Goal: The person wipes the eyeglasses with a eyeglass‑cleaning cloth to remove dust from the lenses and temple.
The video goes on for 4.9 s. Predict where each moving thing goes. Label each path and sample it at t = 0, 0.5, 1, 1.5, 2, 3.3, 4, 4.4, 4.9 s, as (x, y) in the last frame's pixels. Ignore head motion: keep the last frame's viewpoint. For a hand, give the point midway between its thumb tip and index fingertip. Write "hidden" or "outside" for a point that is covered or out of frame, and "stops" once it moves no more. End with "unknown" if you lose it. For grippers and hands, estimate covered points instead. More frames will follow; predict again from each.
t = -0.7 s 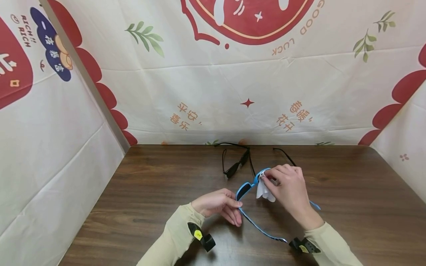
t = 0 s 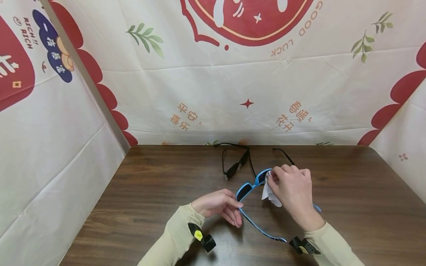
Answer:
blue-framed sunglasses: (254, 185) (254, 185) (255, 185) (254, 185) (254, 184) (246, 178) (225, 168) (223, 166) (227, 169)
white cleaning cloth: (270, 191) (264, 191) (269, 193) (265, 189) (266, 193) (258, 189) (283, 177) (275, 196) (271, 198)
left hand: (248, 208) (248, 208) (249, 208) (249, 209) (249, 209) (241, 199) (218, 191) (214, 188) (218, 189)
right hand: (279, 177) (267, 180) (275, 179) (269, 177) (268, 181) (271, 179) (297, 170) (284, 187) (275, 190)

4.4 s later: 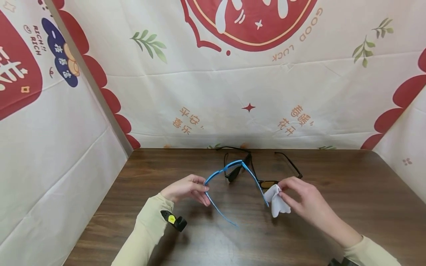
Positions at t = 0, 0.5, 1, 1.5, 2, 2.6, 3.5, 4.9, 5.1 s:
blue-framed sunglasses: (224, 170) (229, 173) (239, 181) (243, 183) (243, 180) (233, 172) (219, 163) (230, 177) (234, 179)
white cleaning cloth: (277, 200) (272, 202) (270, 192) (269, 188) (267, 185) (266, 189) (266, 205) (258, 191) (257, 189)
left hand: (216, 192) (220, 193) (227, 201) (230, 203) (232, 201) (224, 191) (215, 182) (221, 195) (224, 197)
right hand: (285, 192) (276, 194) (274, 184) (274, 178) (274, 178) (273, 186) (266, 197) (266, 180) (266, 178)

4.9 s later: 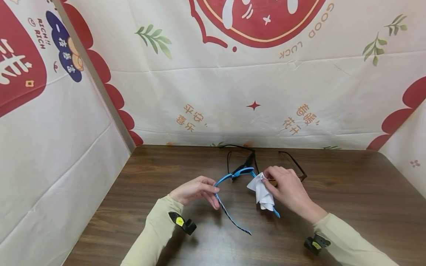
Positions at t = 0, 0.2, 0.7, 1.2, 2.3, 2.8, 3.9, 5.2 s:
blue-framed sunglasses: (234, 176) (238, 178) (238, 178) (232, 171) (230, 162) (238, 166) (245, 168) (227, 158)
white cleaning cloth: (262, 191) (261, 188) (262, 197) (266, 206) (248, 211) (239, 205) (241, 203) (254, 213)
left hand: (224, 193) (227, 196) (227, 194) (222, 188) (226, 185) (234, 188) (237, 187) (223, 176)
right hand: (271, 179) (270, 177) (269, 185) (273, 194) (253, 202) (242, 198) (243, 196) (259, 207)

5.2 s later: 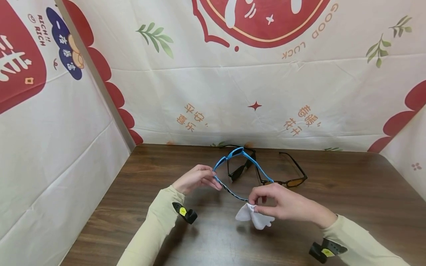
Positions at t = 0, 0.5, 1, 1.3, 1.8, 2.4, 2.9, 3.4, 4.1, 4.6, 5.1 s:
blue-framed sunglasses: (228, 158) (235, 159) (242, 161) (243, 161) (238, 159) (229, 155) (218, 154) (188, 153) (188, 151) (197, 165) (196, 170)
white cleaning cloth: (254, 215) (248, 209) (236, 198) (236, 197) (251, 209) (257, 207) (267, 203) (269, 206) (271, 208) (273, 209) (274, 211)
left hand: (223, 177) (230, 180) (237, 183) (239, 182) (234, 181) (223, 178) (209, 176) (181, 172) (174, 159) (184, 172) (185, 177)
right hand: (259, 208) (247, 198) (239, 185) (238, 185) (253, 200) (264, 200) (276, 199) (276, 201) (279, 203) (281, 204) (281, 205)

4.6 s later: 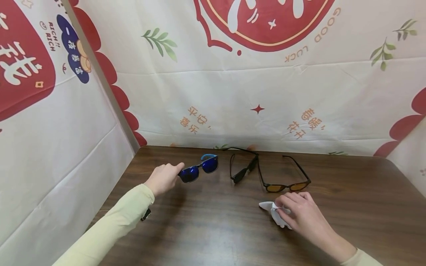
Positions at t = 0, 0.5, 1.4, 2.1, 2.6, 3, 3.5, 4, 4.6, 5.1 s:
white cleaning cloth: (276, 213) (277, 215) (275, 212) (271, 213) (274, 210) (274, 198) (265, 183) (259, 173) (265, 190) (257, 187)
black sunglasses with dark lenses: (246, 170) (246, 170) (246, 170) (247, 169) (249, 168) (250, 162) (260, 162) (260, 162) (259, 168) (263, 175)
left hand: (186, 174) (187, 179) (229, 174) (242, 180) (238, 173) (237, 174) (249, 182) (254, 186) (253, 192) (255, 199)
right hand: (283, 208) (283, 209) (282, 207) (279, 208) (282, 204) (282, 191) (269, 173) (262, 171) (266, 182) (258, 185)

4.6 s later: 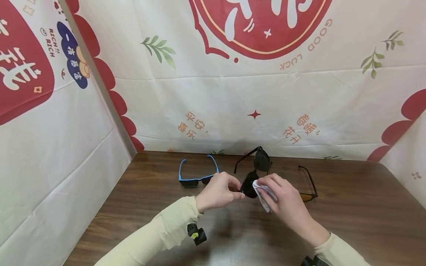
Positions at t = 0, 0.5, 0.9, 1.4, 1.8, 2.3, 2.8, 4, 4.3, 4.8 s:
white cleaning cloth: (262, 194) (254, 192) (262, 202) (252, 197) (257, 209) (254, 200) (254, 207) (262, 203) (267, 198) (274, 187)
black sunglasses with dark lenses: (256, 172) (259, 179) (255, 180) (259, 184) (255, 184) (257, 185) (254, 185) (251, 183) (249, 184) (253, 191)
left hand: (250, 196) (252, 203) (247, 202) (250, 206) (247, 204) (249, 207) (246, 203) (241, 202) (240, 203) (241, 207)
right hand: (263, 186) (255, 190) (262, 196) (254, 195) (256, 200) (256, 194) (256, 201) (264, 194) (271, 188) (275, 175)

